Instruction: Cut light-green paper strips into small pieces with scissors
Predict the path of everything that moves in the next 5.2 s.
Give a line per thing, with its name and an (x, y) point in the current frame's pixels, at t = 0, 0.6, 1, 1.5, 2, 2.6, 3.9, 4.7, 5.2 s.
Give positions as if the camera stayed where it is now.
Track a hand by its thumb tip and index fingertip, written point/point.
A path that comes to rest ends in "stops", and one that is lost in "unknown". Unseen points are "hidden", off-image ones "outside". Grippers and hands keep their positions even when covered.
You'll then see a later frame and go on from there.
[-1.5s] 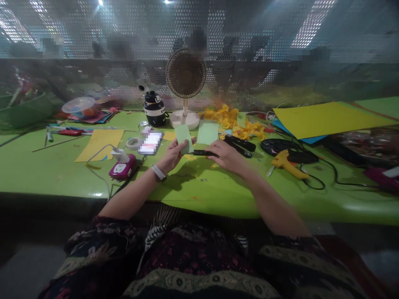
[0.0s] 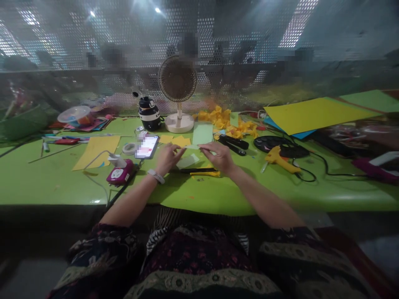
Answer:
left hand: (187, 148)/(182, 155) (190, 147)/(187, 149) (191, 145)/(191, 148) (195, 152)/(193, 153) (195, 151)/(193, 153) (196, 152)/(194, 154) (196, 161)/(194, 163) (191, 151)/(189, 157) (196, 158)/(190, 160)
right hand: (201, 150)/(196, 148) (194, 156)/(194, 158) (194, 152)/(200, 156) (193, 153)/(200, 156) (193, 153)/(200, 157) (198, 146)/(201, 149) (196, 159)/(201, 163) (200, 154)/(203, 159) (196, 163)/(200, 164)

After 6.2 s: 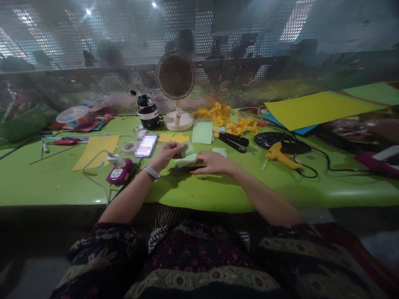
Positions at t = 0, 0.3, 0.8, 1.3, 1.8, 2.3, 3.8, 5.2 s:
black and yellow utility knife: (195, 169) (194, 169) (195, 163) (208, 139) (207, 140) (206, 143) (204, 148) (194, 168)
light-green paper strip: (187, 149) (185, 145) (178, 140) (177, 140) (178, 141) (181, 143) (182, 144) (184, 145)
left hand: (187, 146)/(182, 151) (185, 144)/(179, 148) (178, 138)/(174, 142) (176, 137)/(171, 142) (177, 139)/(172, 143) (180, 140)/(176, 146) stops
right hand: (193, 173)/(197, 167) (196, 174)/(196, 170) (200, 173)/(199, 167) (214, 146)/(209, 139) (216, 144)/(210, 138) (213, 146)/(206, 142) (208, 152)/(201, 147) (200, 172)/(194, 169)

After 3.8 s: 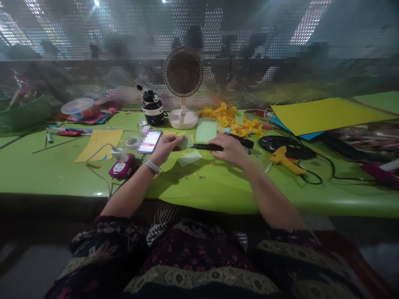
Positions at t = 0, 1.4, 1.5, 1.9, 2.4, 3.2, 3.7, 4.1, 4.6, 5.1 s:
black and yellow utility knife: (208, 147) (197, 167) (193, 173) (202, 172) stops
light-green paper strip: (186, 142) (188, 143) (190, 147) (199, 155) (222, 151) (223, 153) hidden hidden hidden hidden
light-green paper strip: (190, 158) (190, 158) (190, 158) (190, 158) (190, 158) (190, 156) (191, 147) (193, 147) stops
left hand: (185, 138)/(180, 144) (186, 138)/(180, 144) (190, 141)/(183, 147) (201, 151)/(194, 156) (190, 155)/(186, 152) (190, 160)/(186, 153) (192, 147)/(191, 150) (194, 148)/(192, 151) (194, 147)/(192, 149) (193, 148)/(192, 147)
right hand: (211, 151)/(205, 146) (202, 172)/(196, 168) (200, 175)/(195, 172) (198, 150)/(203, 152) (227, 146)/(227, 148) (224, 144)/(227, 146) (201, 157)/(194, 150) (198, 163)/(188, 157) (195, 158)/(190, 158) (196, 153)/(196, 155)

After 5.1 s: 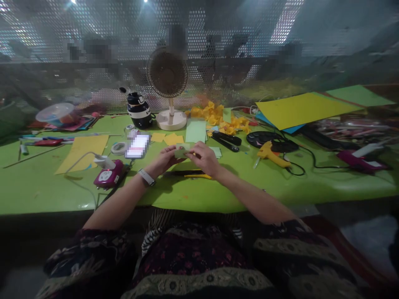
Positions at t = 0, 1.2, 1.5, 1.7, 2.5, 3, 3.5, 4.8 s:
light-green paper strip: (181, 151) (185, 151) (185, 151) (185, 151) (186, 154) (183, 150) (181, 153) (174, 143)
left hand: (182, 150)/(181, 149) (187, 153)/(186, 152) (187, 153)/(186, 151) (188, 153)/(186, 150) (190, 161)/(186, 164) (186, 157)/(185, 159) (186, 163)/(184, 164) (176, 145)/(172, 143)
right hand: (185, 154)/(185, 156) (186, 148)/(194, 148) (187, 147)/(193, 150) (187, 148)/(193, 151) (186, 150)/(193, 153) (187, 157)/(191, 159) (187, 160)/(190, 162) (188, 179)/(191, 172)

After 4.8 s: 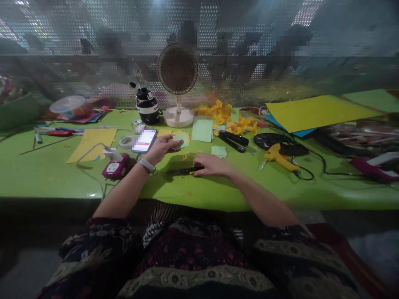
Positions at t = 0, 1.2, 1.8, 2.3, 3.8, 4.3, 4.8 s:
black and yellow utility knife: (190, 170) (206, 137) (205, 140) (204, 143) (195, 169) stops
light-green paper strip: (181, 140) (175, 135) (178, 137) (181, 141) (186, 150) (217, 150) (218, 151)
left hand: (183, 142)/(179, 139) (177, 137)/(174, 137) (180, 140)/(177, 139) (182, 141)/(181, 140) (190, 148)/(186, 145) (190, 147)/(188, 144) (191, 150)/(190, 147)
right hand: (193, 176)/(196, 170) (212, 142)/(206, 136) (210, 145)/(204, 139) (208, 146)/(202, 141) (191, 160)/(194, 159) (218, 146)/(222, 149) unknown

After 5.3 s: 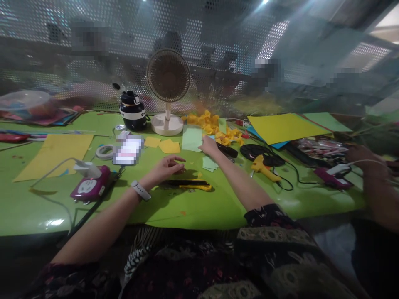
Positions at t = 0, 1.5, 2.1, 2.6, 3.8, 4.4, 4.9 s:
narrow light-green paper offcut: (196, 138) (215, 132) stops
light-green paper sheet: hidden (193, 139) (192, 138) (193, 136) (178, 159) (191, 167) (188, 166)
left hand: (185, 166)/(185, 162) (186, 169)/(186, 169) (186, 169)/(186, 168) (186, 168)/(184, 168) (175, 154)/(175, 153) (177, 148)/(187, 157) (187, 168)/(182, 146)
right hand: (200, 147)/(201, 142) (222, 132)/(222, 130) (196, 147)/(195, 146) (195, 146)/(195, 147) (176, 173)/(177, 176) (190, 151)/(190, 153) (184, 155)/(186, 156)

